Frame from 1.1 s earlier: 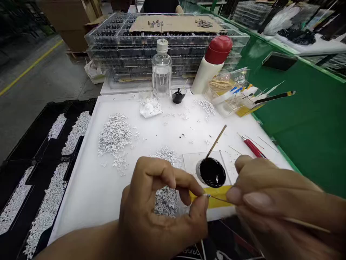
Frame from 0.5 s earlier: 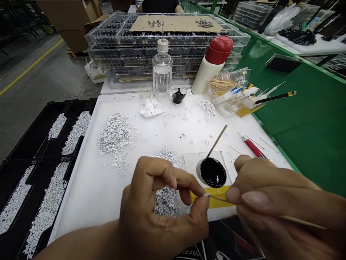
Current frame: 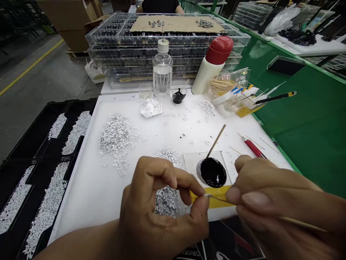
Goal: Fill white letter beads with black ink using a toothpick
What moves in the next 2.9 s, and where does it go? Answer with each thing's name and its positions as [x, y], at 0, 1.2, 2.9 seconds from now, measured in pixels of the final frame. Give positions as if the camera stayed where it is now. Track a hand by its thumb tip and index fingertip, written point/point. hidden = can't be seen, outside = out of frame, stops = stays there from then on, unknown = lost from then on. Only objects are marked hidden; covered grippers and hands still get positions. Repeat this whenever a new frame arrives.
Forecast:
white letter bead: [209, 196] [209, 195] [201, 198]
left hand: [200, 195]/[175, 191] [201, 197]/[176, 193] [193, 198]/[167, 194]
right hand: [225, 217]/[235, 203] [225, 229]/[243, 213] [247, 182]/[238, 176]

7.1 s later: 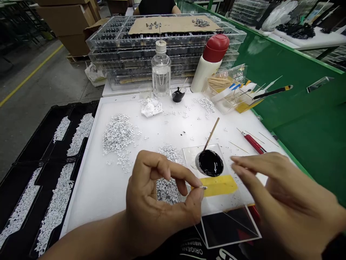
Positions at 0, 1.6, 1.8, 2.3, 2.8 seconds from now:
ink-tipped wooden toothpick: hidden [247, 189] [246, 207] [241, 200] [253, 220]

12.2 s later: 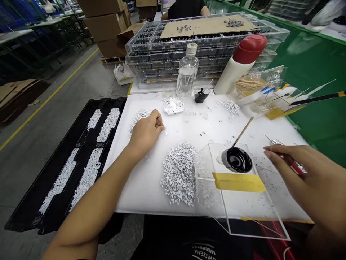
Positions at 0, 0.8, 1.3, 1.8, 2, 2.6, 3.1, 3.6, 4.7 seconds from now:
white letter bead: hidden hidden hidden [196, 152] [193, 151] [207, 171] [221, 179] [218, 172] [231, 178]
ink-tipped wooden toothpick: hidden hidden hidden hidden [268, 157] [330, 154] [323, 161] [336, 155] outside
left hand: [162, 128]/[161, 125] [182, 154]/[183, 150] [192, 159]/[191, 164] [195, 151]/[195, 150] [192, 149]/[194, 140] [205, 167]/[194, 166] [213, 179]/[217, 177] [208, 171]/[221, 171] [214, 172]/[232, 175]
right hand: [268, 153]/[266, 149] [258, 179]/[257, 176] [239, 179]/[237, 176] [248, 175]/[243, 176] [262, 163]/[256, 156] [322, 151]/[311, 151] [300, 160]/[308, 156] [317, 159]/outside outside

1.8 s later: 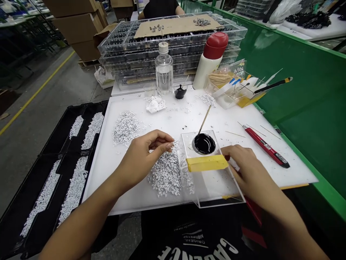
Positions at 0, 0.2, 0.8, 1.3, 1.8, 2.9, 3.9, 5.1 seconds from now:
white letter bead: [174, 144] [170, 143] [178, 157] [187, 161] [186, 156] [198, 160] [202, 157] [202, 157]
ink-tipped wooden toothpick: hidden [234, 139] [261, 127] [253, 132] [258, 125] [273, 129] [235, 141] [241, 151]
left hand: [172, 143]/[173, 142] [168, 141]/[171, 132] [176, 154]/[166, 154] [183, 163]/[182, 160] [180, 157]/[186, 155] [185, 157]/[197, 157] [190, 153]/[196, 161] [192, 153]/[196, 161]
right hand: [219, 157]/[218, 159] [229, 145]/[226, 140] [254, 125]/[251, 127] [240, 134]/[244, 130] [249, 131]/[289, 109] [274, 129]/[264, 128] [212, 154]/[225, 130] [211, 161]/[216, 141]

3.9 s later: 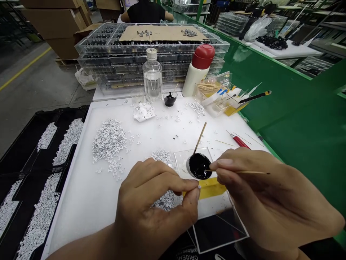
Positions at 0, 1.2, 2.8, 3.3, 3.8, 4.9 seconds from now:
ink-tipped wooden toothpick: [238, 172] [249, 191] [244, 194] [242, 193] [249, 187] hidden
right hand: [209, 181]/[228, 162] [210, 195]/[218, 177] [213, 189]/[204, 180] [214, 189]/[203, 182] [213, 187]/[211, 173] unknown

